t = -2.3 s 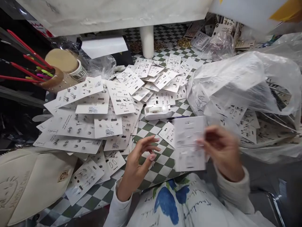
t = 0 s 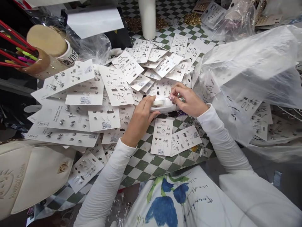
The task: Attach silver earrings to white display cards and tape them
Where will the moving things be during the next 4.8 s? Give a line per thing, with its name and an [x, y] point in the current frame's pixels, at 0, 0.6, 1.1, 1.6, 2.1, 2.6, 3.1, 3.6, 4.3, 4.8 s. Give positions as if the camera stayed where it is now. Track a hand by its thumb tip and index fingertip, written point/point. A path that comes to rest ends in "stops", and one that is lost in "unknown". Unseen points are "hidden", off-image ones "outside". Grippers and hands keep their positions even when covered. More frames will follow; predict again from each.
white earring display card: [162, 137] [162, 137] [162, 137] [165, 134] [165, 131] [163, 134] [162, 134] [162, 135] [165, 136] [166, 136]
left hand: [159, 111]/[159, 97] [159, 111]/[159, 97] [159, 111]/[159, 97] [169, 136]/[156, 130] [172, 128]/[171, 119] [171, 137]/[172, 123] [173, 136]/[172, 125] [171, 130]/[171, 129] [173, 129]/[174, 123] [174, 129]/[175, 125]
right hand: [169, 97]/[172, 100] [177, 96]/[177, 91] [180, 100]/[181, 94] [183, 93]/[185, 90] [175, 116]/[181, 111] [171, 119]/[175, 119] [171, 123]/[170, 125] [170, 124]/[170, 127] [169, 127]/[175, 118] [173, 127]/[177, 119]

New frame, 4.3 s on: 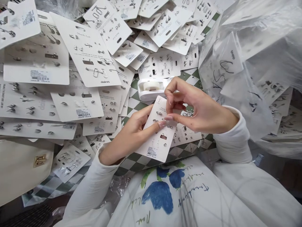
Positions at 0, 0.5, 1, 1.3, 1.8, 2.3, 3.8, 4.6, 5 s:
white earring display card: [159, 129] [161, 130] [159, 129] [157, 129] [158, 129] [163, 130] [158, 113] [154, 106] [152, 106]
left hand: [170, 121]/[173, 113] [172, 121]/[173, 115] [171, 122]/[170, 121] [168, 122]/[170, 117] [168, 123]/[169, 119] [174, 128]/[172, 121] [165, 119]/[165, 110] [156, 109]/[166, 102] [155, 109]/[164, 103]
right hand: [166, 118]/[175, 107] [170, 118]/[177, 108] [170, 118]/[174, 102] [166, 113]/[173, 103] [166, 114]/[173, 106] [168, 122]/[162, 102] [167, 79]/[167, 81] [173, 78]/[179, 80] [185, 76]/[189, 59]

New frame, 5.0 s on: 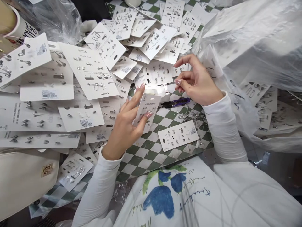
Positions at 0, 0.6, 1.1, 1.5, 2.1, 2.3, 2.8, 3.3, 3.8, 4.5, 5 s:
white earring display card: [147, 112] [147, 111] [144, 109] [133, 105] [138, 103] [137, 105] [138, 102] [139, 101] [141, 102] [141, 100] [136, 98]
left hand: [150, 114]/[158, 108] [151, 114]/[157, 106] [148, 111]/[151, 107] [138, 105]/[135, 103] [143, 106]/[144, 105] [149, 111]/[146, 101] [163, 120]/[152, 105] [161, 118]/[152, 104] [161, 118]/[153, 105] [158, 114]/[151, 103] [157, 115]/[146, 113]
right hand: [175, 83]/[177, 69] [173, 86]/[181, 71] [174, 92]/[178, 78] [175, 70]/[194, 67] [153, 110]/[157, 107] [152, 108]/[158, 105] [154, 108]/[160, 103] [152, 108]/[162, 103] [150, 110]/[163, 100] [154, 107]/[158, 104] [156, 106]/[147, 108]

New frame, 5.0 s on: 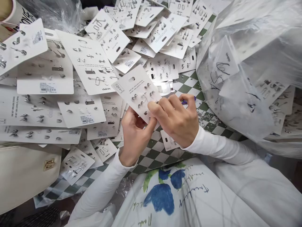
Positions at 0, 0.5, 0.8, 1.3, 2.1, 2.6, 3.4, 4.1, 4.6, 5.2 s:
white earring display card: [140, 95] [138, 98] [138, 101] [141, 103] [133, 103] [134, 106] [150, 127] stops
purple thread snips: [188, 100] [188, 100] [188, 100] [188, 100] [188, 100] [188, 100] [188, 100] [182, 103] [187, 106] [176, 128]
left hand: [162, 114]/[150, 111] [160, 114]/[150, 111] [158, 113]/[151, 110] [158, 111]/[149, 102] [155, 109]/[146, 102] [155, 109]/[150, 103] [154, 125]/[155, 122] [154, 127]/[155, 128] stops
right hand: [161, 104]/[151, 106] [160, 103]/[152, 101] [151, 105]/[151, 98] [174, 81]/[177, 93] [156, 107]/[160, 110] [154, 107]/[157, 112] [157, 126]/[158, 126] [182, 105]/[181, 98] [195, 106]/[188, 106] [174, 129]/[175, 126]

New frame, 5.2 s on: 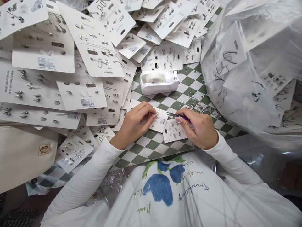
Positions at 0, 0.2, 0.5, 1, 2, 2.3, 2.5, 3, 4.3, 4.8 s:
purple thread snips: [179, 116] [179, 117] [175, 120] [173, 121] [172, 119] [187, 102] [190, 99] stops
left hand: [156, 115]/[157, 116] [156, 115]/[157, 116] [156, 114]/[157, 116] [155, 114]/[157, 117] [154, 114]/[156, 116] [154, 115]/[156, 115] [153, 113]/[155, 113] [152, 112]/[154, 112] [147, 118]/[147, 118] [133, 131]/[135, 136]
right hand: [176, 118]/[177, 117] [174, 119]/[175, 116] [170, 122]/[171, 118] [167, 123]/[171, 119] [167, 121]/[170, 120] [182, 103]/[183, 95] [178, 108]/[178, 99] [162, 129]/[154, 118] [164, 128]/[155, 114] [173, 129]/[165, 115]

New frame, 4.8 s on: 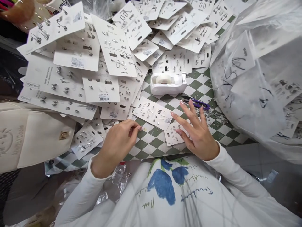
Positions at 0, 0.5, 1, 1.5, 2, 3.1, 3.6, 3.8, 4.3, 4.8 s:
white earring display card: [153, 113] [153, 113] [152, 114] [142, 116] [151, 110] [150, 111] [152, 105] [194, 34] hidden hidden
white earring display card: [176, 134] [176, 134] [176, 134] [176, 134] [176, 134] [176, 134] [176, 134] [176, 134] [176, 134] [186, 134]
left hand: [140, 127]/[142, 132] [144, 126]/[130, 136] [145, 122]/[133, 133] [143, 120]/[147, 132] [149, 115]/[146, 132] [165, 126]/[158, 119] [156, 123]/[155, 116] [149, 118]/[154, 115] [158, 121]/[160, 120] [171, 127]/[171, 126]
right hand: [178, 128]/[172, 114] [180, 129]/[175, 114] [166, 121]/[166, 111] [155, 123]/[152, 123] [171, 113]/[170, 114] [161, 125]/[167, 119] [170, 122]/[173, 120] [204, 73]/[201, 78] [192, 117]/[190, 106] [191, 135]/[197, 125]

